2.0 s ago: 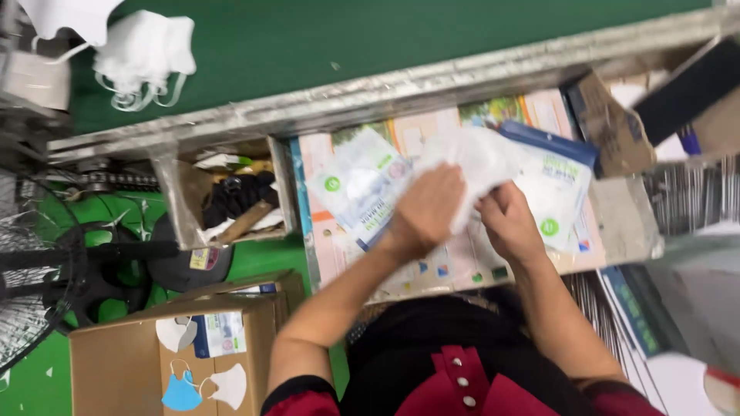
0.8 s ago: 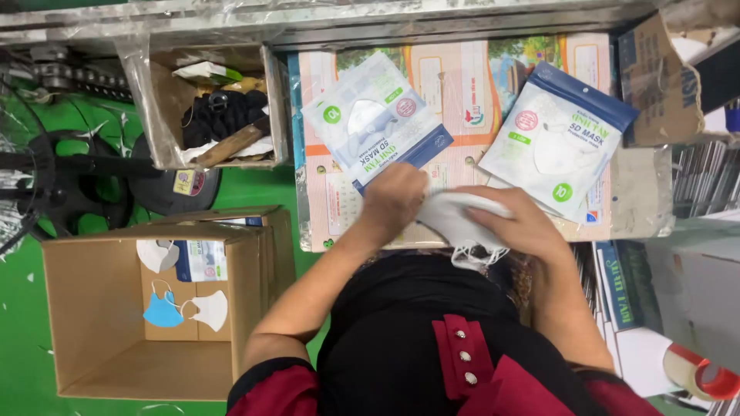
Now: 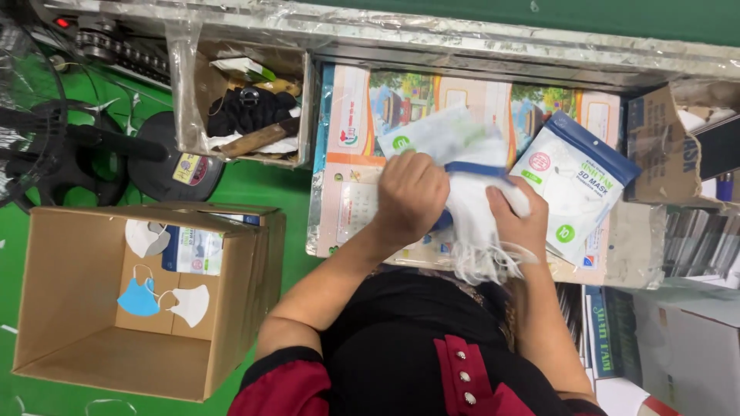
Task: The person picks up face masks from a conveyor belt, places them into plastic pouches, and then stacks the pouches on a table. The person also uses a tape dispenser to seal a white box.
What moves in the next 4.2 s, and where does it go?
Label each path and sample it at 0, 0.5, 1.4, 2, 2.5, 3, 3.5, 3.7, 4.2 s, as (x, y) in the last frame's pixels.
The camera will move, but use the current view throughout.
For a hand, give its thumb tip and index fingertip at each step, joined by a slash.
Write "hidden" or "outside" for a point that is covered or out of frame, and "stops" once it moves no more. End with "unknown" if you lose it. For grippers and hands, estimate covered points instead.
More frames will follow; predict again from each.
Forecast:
stack of white face masks: (480, 210) (533, 230) (487, 173) hidden hidden hidden hidden hidden hidden
white and blue mask pouch: (449, 156) (518, 158) (514, 151) (533, 201) (488, 267) (596, 182) (573, 164) stops
left hand: (442, 186)/(435, 194) (486, 230)/(464, 184) (466, 211)/(461, 193) (516, 276)/(516, 262) (483, 255)/(488, 247) (467, 217)/(473, 180) (409, 203)/(407, 170) (324, 231)/(308, 217) (180, 307)/(179, 307)
right hand: (487, 191)/(489, 179) (553, 184)/(560, 171) (494, 217)/(498, 201) (539, 236)/(537, 224) (569, 271)/(577, 255) (681, 187)/(696, 187) (445, 217)/(439, 198) (397, 247)/(385, 233) (396, 230)/(396, 218)

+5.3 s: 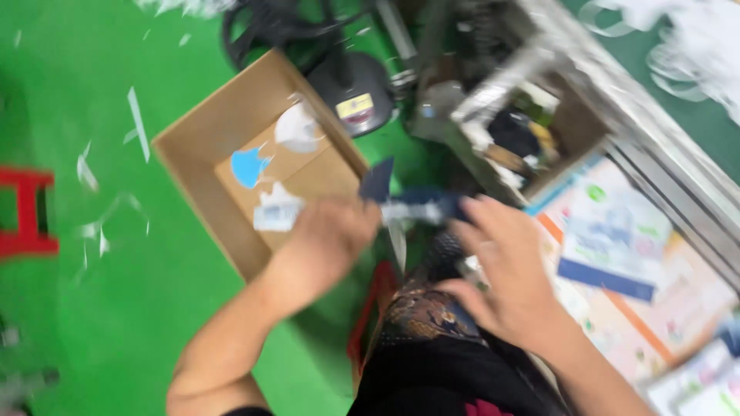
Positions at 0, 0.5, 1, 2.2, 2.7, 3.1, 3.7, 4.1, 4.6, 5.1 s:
bundle of empty mask pouches: (376, 211) (573, 231) (539, 295) (608, 227) stops
stack of white face masks: (694, 40) hidden hidden outside outside (618, 385) (637, 402) (608, 389) (600, 372) (582, 353)
white and blue mask pouch: hidden hidden hidden hidden hidden hidden hidden hidden (589, 234) (667, 321)
left hand: (349, 233)/(358, 223) (576, 282)/(600, 274) (552, 160)/(548, 167) outside (731, 347)/outside (635, 376)/(645, 360) (610, 379)/(658, 370) (600, 368)/(635, 359) (530, 261)/(541, 262) (621, 353)/(632, 345)
right hand: (451, 279)/(460, 228) (608, 287)/(623, 251) (588, 352)/(606, 316) (635, 334)/(640, 314) outside/(733, 327) (628, 407)/(634, 387) outside/(704, 414) (606, 402)/(647, 372) (629, 379)/(636, 360) (619, 361)/(617, 344)

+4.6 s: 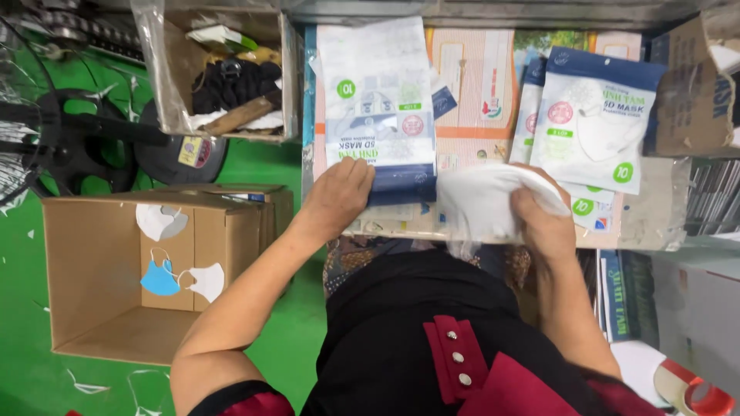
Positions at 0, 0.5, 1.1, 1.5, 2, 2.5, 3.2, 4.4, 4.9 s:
bundle of empty mask pouches: (377, 110) (377, 110) (377, 110) (377, 110) (377, 110) (377, 110) (377, 110) (360, 98) (368, 98)
stack of white face masks: (495, 202) (472, 203) (479, 200) (429, 192) hidden hidden hidden hidden hidden
white and blue mask pouch: (379, 116) (471, 131) (426, 163) (402, 161) (423, 146) (500, 202) (483, 209) (613, 113) (613, 113)
left hand: (360, 183)/(366, 176) (460, 194)/(455, 182) (393, 228)/(387, 225) (384, 192)/(374, 170) (449, 197)/(444, 177) (473, 214)/(474, 198) (465, 203)/(464, 196) (378, 185)/(367, 134) outside
right hand: (510, 190)/(509, 166) (488, 187)/(481, 172) (466, 176)/(476, 164) (439, 206)/(435, 180) (463, 220)/(463, 185) (519, 229)/(513, 217) (542, 213)/(542, 199) (419, 149)/(440, 100) (440, 157)/(459, 115)

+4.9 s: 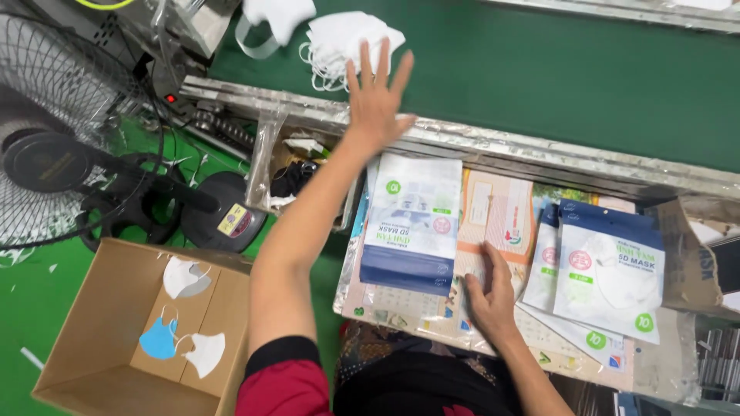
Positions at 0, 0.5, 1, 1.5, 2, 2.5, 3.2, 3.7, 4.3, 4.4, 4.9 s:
stack of white face masks: (349, 44) (432, 42) (555, 291) (517, 307) (471, 326) (478, 315) (490, 297) (545, 294) (586, 240) (576, 234) (560, 232)
white and blue mask pouch: hidden hidden hidden hidden (429, 221) (423, 223) (492, 243) (527, 236) (558, 175) (571, 197) (572, 205)
left hand: (412, 123)/(407, 53) (412, 68)/(422, 44) (528, 320)/(539, 288) (497, 309)/(504, 283) (438, 269)/(444, 261) (384, 264)/(400, 245) (455, 273)/(447, 268) (509, 292)/(496, 298) (527, 215)/(522, 189) (545, 235)/(537, 206) (567, 266)/(560, 230)
right hand: (468, 276)/(487, 245) (476, 269)/(494, 240) (539, 296)/(539, 279) (512, 320)/(523, 301) (473, 343)/(463, 317) unknown

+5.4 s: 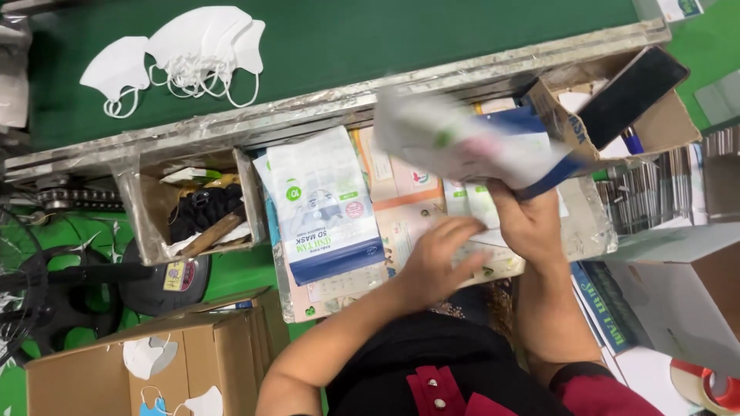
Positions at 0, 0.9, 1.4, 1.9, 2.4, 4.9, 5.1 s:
white and blue mask pouch: (474, 141) (479, 243) (489, 204) (484, 189) (492, 228) hidden hidden
stack of filled mask pouches: (497, 196) (497, 196) (497, 196) (486, 178) (498, 195) hidden hidden
stack of white face masks: (116, 69) (116, 69) (116, 69) (116, 69) (116, 69) (116, 69) outside
left hand: (481, 244)/(478, 222) (442, 241)/(442, 241) (463, 211)/(456, 196) (471, 191)/(423, 147) (470, 250)/(432, 166) (273, 59)/outside (222, 24)/outside
right hand: (495, 190)/(484, 184) (531, 237)/(520, 228) (556, 179)/(560, 167) (507, 202)/(526, 168) (498, 253)/(510, 210) unknown

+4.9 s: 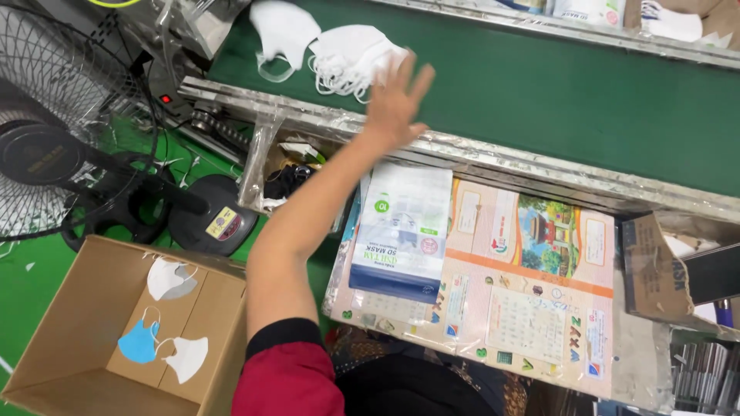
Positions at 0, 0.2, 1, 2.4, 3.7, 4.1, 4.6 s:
stack of white face masks: (356, 55) (376, 46) (581, 277) (533, 298) (545, 318) (590, 333) (553, 320)
white and blue mask pouch: hidden hidden hidden (416, 249) (535, 260) (535, 237) (530, 272)
left hand: (424, 128)/(428, 66) (394, 82)/(377, 27) (543, 336)/(547, 278) (511, 308)/(514, 271) (502, 288)/(496, 280) (539, 320)/(539, 311) (521, 291)/(520, 274)

